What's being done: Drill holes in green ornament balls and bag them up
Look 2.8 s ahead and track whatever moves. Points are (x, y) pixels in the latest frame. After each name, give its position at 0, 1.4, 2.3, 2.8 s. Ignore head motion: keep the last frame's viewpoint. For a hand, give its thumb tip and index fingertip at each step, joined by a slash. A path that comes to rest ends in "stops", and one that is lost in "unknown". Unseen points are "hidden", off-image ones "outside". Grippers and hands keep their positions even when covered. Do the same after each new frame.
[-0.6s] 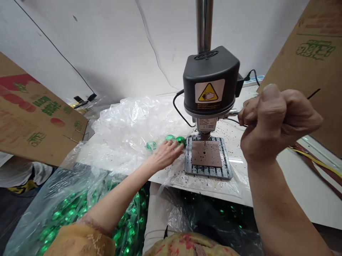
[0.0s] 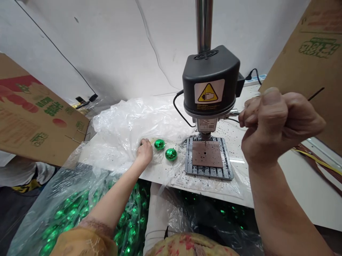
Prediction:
left hand: (147, 147)/(148, 141) (147, 147)/(149, 146) (145, 150)/(145, 148) (146, 148)/(146, 147)
right hand: (266, 92)/(261, 126) (271, 98)/(261, 128) (273, 99)/(262, 133) (270, 99)/(260, 132)

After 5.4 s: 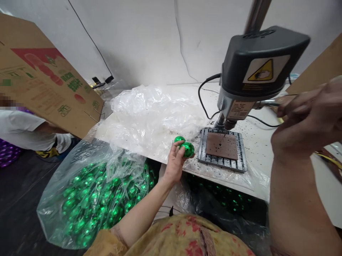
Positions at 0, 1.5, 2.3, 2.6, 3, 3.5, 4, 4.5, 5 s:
green ornament ball: (188, 149) (214, 135) (219, 136) (223, 138) stops
drill press lever with red knob: hidden (303, 93) (309, 89) (310, 85) (302, 89) (292, 95) (284, 100) (283, 103) (294, 94)
left hand: (186, 148)/(185, 144) (215, 138)/(211, 128) (224, 143)/(219, 130) (227, 145)/(223, 131) (226, 144)/(223, 131) stops

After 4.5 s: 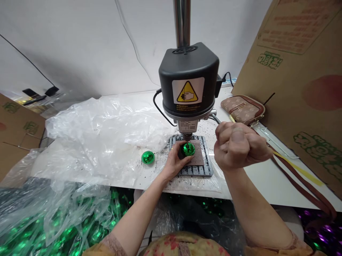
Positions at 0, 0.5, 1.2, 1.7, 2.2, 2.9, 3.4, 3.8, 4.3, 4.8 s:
green ornament ball: (148, 157) (148, 157) (148, 157) (169, 154) (185, 148) (189, 149) stops
drill press lever with red knob: (219, 122) (222, 117) (220, 117) (223, 116) (229, 114) (229, 115) (223, 118) (221, 119) (220, 120) hidden
left hand: (192, 156)/(187, 143) (192, 156)/(185, 143) (170, 181)/(174, 173) (167, 152)/(166, 144) (187, 151)/(182, 141) (193, 154)/(186, 143) stops
right hand: (229, 133)/(241, 151) (240, 90)/(240, 126) (246, 79)/(245, 119) (248, 78)/(244, 121) (250, 78)/(242, 118) (251, 86)/(236, 124) (241, 111)/(232, 135) (236, 119)/(230, 140) (233, 133)/(238, 150) unknown

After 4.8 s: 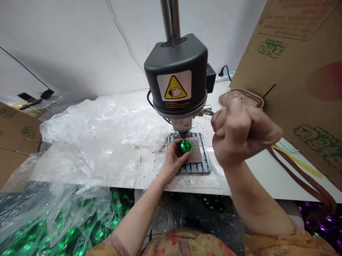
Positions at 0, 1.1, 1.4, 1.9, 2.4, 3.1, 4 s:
green ornament ball: (185, 146) (169, 149) (169, 149) (170, 148) (173, 152) (173, 162) hidden
left hand: (191, 152)/(184, 141) (178, 150)/(165, 145) (177, 150)/(165, 145) (177, 150)/(166, 143) (179, 155)/(170, 146) (184, 166)/(170, 154) (196, 210)/(207, 200)

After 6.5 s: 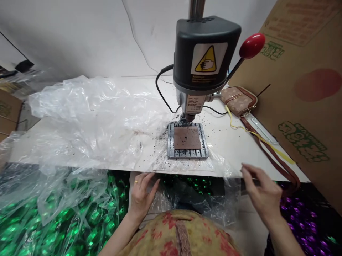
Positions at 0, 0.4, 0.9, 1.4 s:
left hand: (157, 182)/(156, 174) (172, 199)/(177, 193) (149, 178)/(142, 173) (149, 155)/(146, 149)
right hand: (242, 171)/(241, 164) (240, 181)/(241, 174) (231, 170)/(221, 167) (272, 69)/(259, 75)

